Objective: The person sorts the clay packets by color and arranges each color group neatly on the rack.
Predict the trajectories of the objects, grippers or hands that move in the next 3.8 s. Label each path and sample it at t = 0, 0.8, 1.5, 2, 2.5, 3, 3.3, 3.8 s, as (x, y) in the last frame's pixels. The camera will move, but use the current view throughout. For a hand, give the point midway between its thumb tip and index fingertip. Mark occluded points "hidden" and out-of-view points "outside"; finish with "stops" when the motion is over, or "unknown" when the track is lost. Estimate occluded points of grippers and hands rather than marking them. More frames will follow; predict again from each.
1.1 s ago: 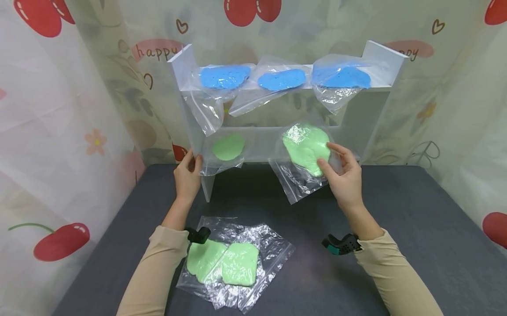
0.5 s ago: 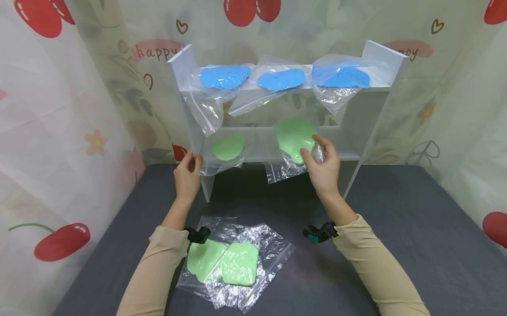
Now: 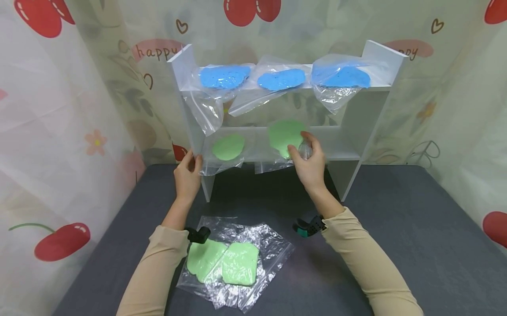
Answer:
green clay packet: (287, 138) (269, 143) (264, 145) stops
right hand: (294, 140) (279, 142) (268, 146) (268, 146) (278, 152) (284, 167) (278, 190) (260, 224)

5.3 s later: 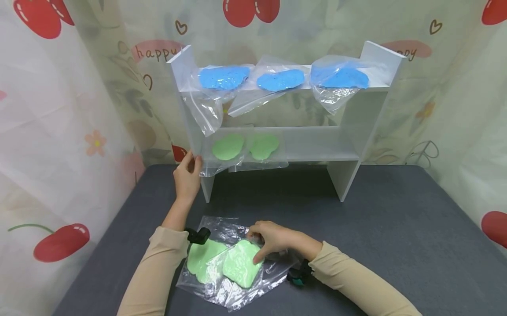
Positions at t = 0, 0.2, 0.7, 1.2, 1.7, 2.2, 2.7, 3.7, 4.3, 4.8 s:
green clay packet: (242, 263) (245, 263) (251, 246) (260, 220) (273, 184) (290, 152) (299, 136) (301, 142) stops
right hand: (252, 250) (255, 248) (266, 238) (275, 217) (286, 186) (301, 161) (305, 144) (306, 144) (291, 171) (250, 215)

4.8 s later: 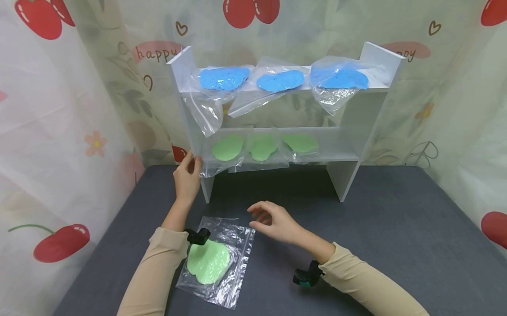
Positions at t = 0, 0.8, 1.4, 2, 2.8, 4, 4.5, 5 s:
green clay packet: (208, 262) (208, 262) (209, 262) (213, 256) (238, 232) (287, 170) (312, 136) (328, 125)
right hand: (250, 216) (226, 231) (223, 238) (227, 244) (251, 224) (302, 172) (327, 140) (337, 130)

